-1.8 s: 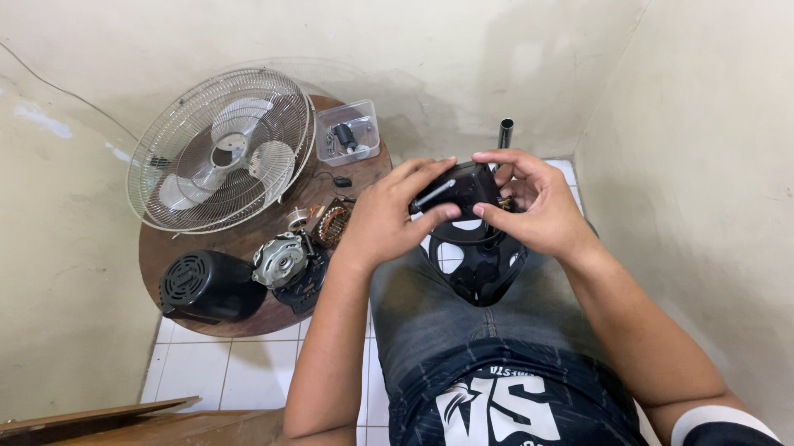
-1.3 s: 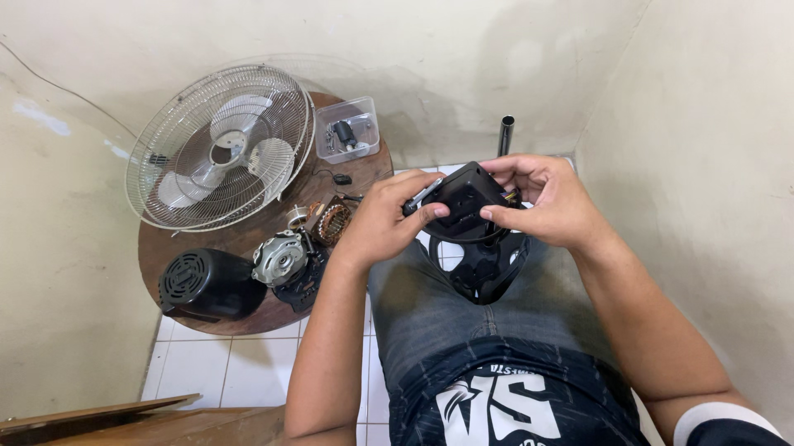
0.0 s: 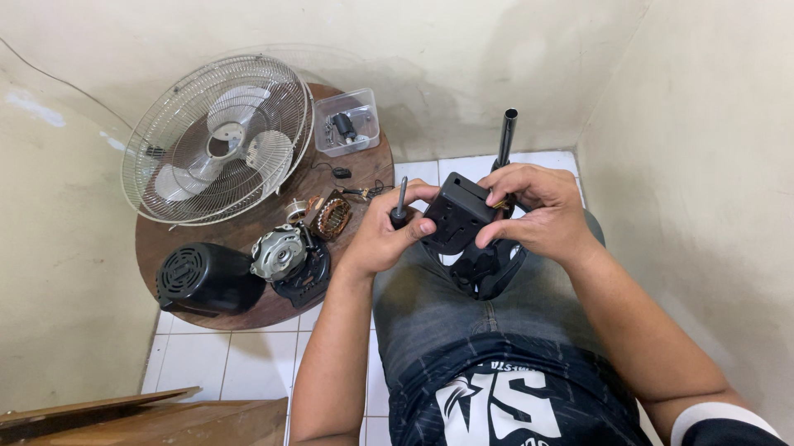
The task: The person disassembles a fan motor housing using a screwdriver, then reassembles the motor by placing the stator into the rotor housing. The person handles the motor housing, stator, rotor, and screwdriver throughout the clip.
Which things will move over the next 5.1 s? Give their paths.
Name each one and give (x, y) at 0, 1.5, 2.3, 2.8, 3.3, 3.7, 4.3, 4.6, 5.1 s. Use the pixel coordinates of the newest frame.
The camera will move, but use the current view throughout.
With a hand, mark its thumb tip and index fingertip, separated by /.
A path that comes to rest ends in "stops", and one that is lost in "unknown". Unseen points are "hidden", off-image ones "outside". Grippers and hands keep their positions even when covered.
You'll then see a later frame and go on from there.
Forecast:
black plastic switch housing with wires: (460, 213) (452, 196) (473, 192) (474, 196) (473, 197) (474, 201) (471, 210) (469, 212) (464, 221)
black-handled screwdriver: (398, 214) (398, 210) (420, 215) (417, 221) (431, 225) (427, 227) (419, 232) (416, 236) (410, 241)
left hand: (436, 227)/(441, 199) (434, 206)/(435, 188) (463, 211)/(445, 174) (460, 211)/(445, 183) (459, 210)/(443, 180) (467, 219)/(447, 175) (468, 230)/(445, 189) (464, 232)/(446, 194) (458, 237)/(445, 196)
right hand: (485, 241)/(493, 199) (499, 182)/(524, 177) (492, 185)/(479, 164) (491, 204)/(479, 177) (490, 207)/(483, 177) (494, 205)/(480, 182) (486, 220)/(480, 188) (484, 229)/(477, 191) (480, 242)/(476, 235)

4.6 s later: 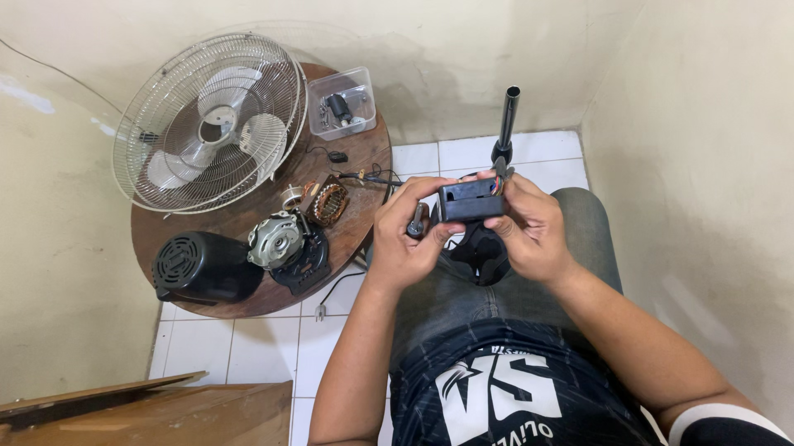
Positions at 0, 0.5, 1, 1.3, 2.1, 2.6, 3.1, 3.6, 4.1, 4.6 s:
black plastic switch housing with wires: (470, 202) (466, 212) (467, 232) (468, 234) (469, 243) (469, 245) (468, 248) (464, 250) (466, 245) (473, 237)
black-handled screwdriver: (416, 228) (409, 234) (415, 234) (415, 232) (417, 232) (419, 231) (417, 230) (417, 229) (418, 226) (431, 214)
left hand: (465, 223)/(446, 183) (460, 229)/(445, 186) (458, 245)/(459, 201) (452, 246)/(461, 209) (450, 249)/(466, 213) (454, 249)/(471, 214) (449, 247)/(469, 217) (448, 251)/(470, 219) (454, 246)/(470, 216) (457, 220)/(472, 205)
right hand: (487, 220)/(479, 180) (482, 234)/(478, 226) (503, 256)/(508, 222) (497, 255)/(495, 234) (502, 265)/(502, 244) (498, 264)/(500, 245) (499, 267)/(509, 236) (496, 272)/(491, 252) (502, 264)/(479, 231) (504, 243)/(471, 197)

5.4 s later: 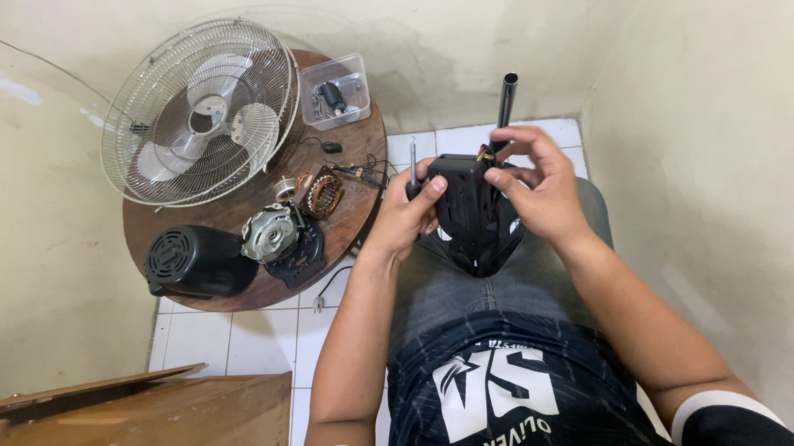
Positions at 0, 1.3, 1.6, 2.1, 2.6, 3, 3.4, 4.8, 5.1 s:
black plastic switch housing with wires: (460, 193) (465, 182) (471, 187) (474, 185) (483, 188) (485, 189) (487, 186) (487, 173) (502, 162)
black-handled screwdriver: (413, 187) (420, 176) (425, 180) (425, 186) (433, 213) (433, 216) (436, 214) (430, 192) (437, 193)
left hand: (443, 181)/(452, 167) (451, 156)/(453, 167) (459, 166)/(457, 164) (457, 174)/(456, 157) (470, 201)/(462, 165) (472, 201)/(461, 161) (476, 198)/(464, 162) (462, 183)/(450, 155) (443, 197)/(432, 180)
right hand: (490, 177)/(495, 141) (483, 178)/(468, 181) (481, 168)/(468, 166) (478, 182)/(471, 160) (485, 210)/(483, 175) (500, 206)/(491, 162) (502, 201)/(496, 165) (488, 176)/(498, 151) (507, 151)/(508, 137)

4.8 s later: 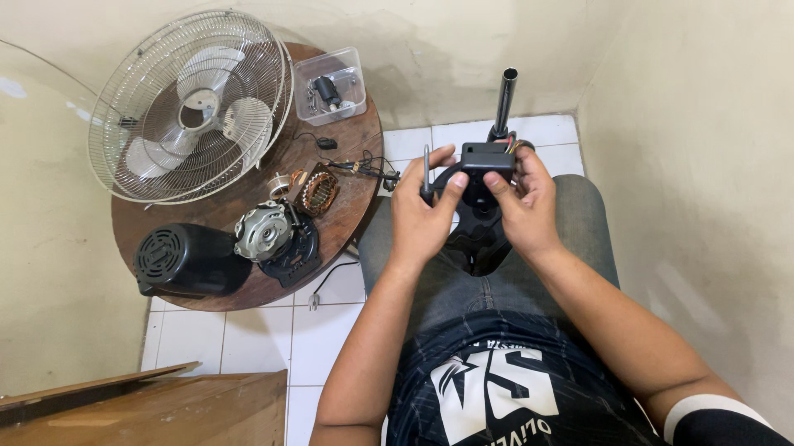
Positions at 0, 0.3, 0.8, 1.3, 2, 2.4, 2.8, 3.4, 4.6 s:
black plastic switch housing with wires: (485, 171) (500, 160) (501, 153) (499, 148) (502, 141) (484, 143) stops
black-handled screwdriver: (427, 191) (434, 192) (461, 184) (458, 178) (465, 174) (441, 174) (448, 175) (453, 168) (447, 173)
left hand: (460, 181)/(448, 153) (440, 196)/(429, 178) (467, 189)/(464, 164) (460, 192)/(444, 182) (466, 197)/(453, 177) (440, 193)/(420, 185) (453, 202)/(443, 186) (450, 188)/(424, 196) (448, 195)/(436, 174)
right hand: (486, 174)/(496, 149) (505, 149)/(506, 134) (499, 150)/(510, 132) (495, 148)/(509, 127) (499, 138)/(511, 117) (478, 139)/(489, 121) (483, 137)/(490, 120) (491, 133)/(502, 118) (487, 140)/(499, 122)

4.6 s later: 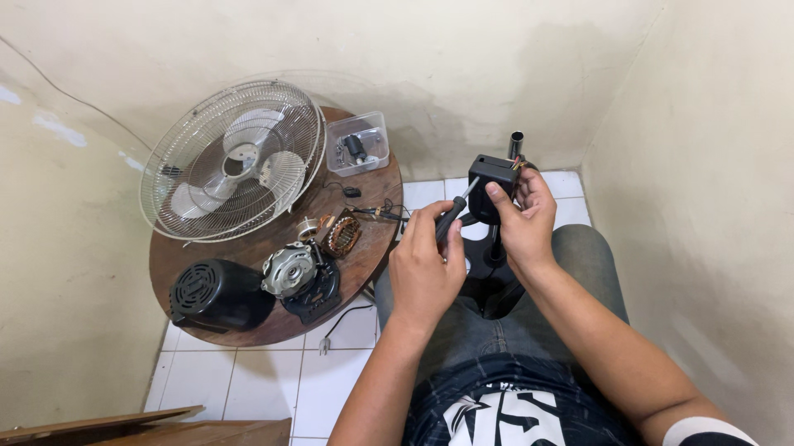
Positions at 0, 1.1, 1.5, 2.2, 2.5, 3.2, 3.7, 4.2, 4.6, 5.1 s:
left hand: (457, 224)/(447, 208) (454, 223)/(448, 208) (456, 222)/(447, 206) (462, 222)/(457, 204) (453, 221)/(453, 207) (468, 221)/(464, 197) (470, 219)/(463, 203) (469, 219)/(462, 226) (458, 208)/(455, 223) (466, 208)/(459, 212)

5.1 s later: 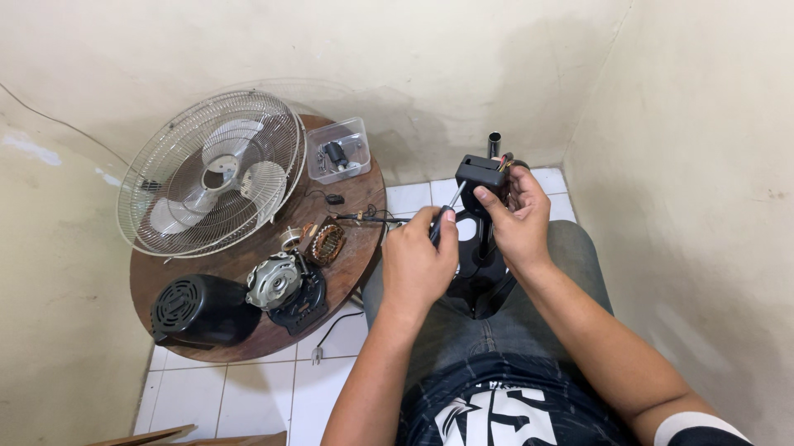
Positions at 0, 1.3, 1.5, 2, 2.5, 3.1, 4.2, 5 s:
left hand: (451, 212)/(444, 216) (445, 210)/(440, 221) (451, 214)/(439, 225) (449, 210)/(441, 217) (457, 215)/(447, 202) (461, 216)/(449, 197) (454, 216)/(443, 224) (458, 215)/(444, 213)

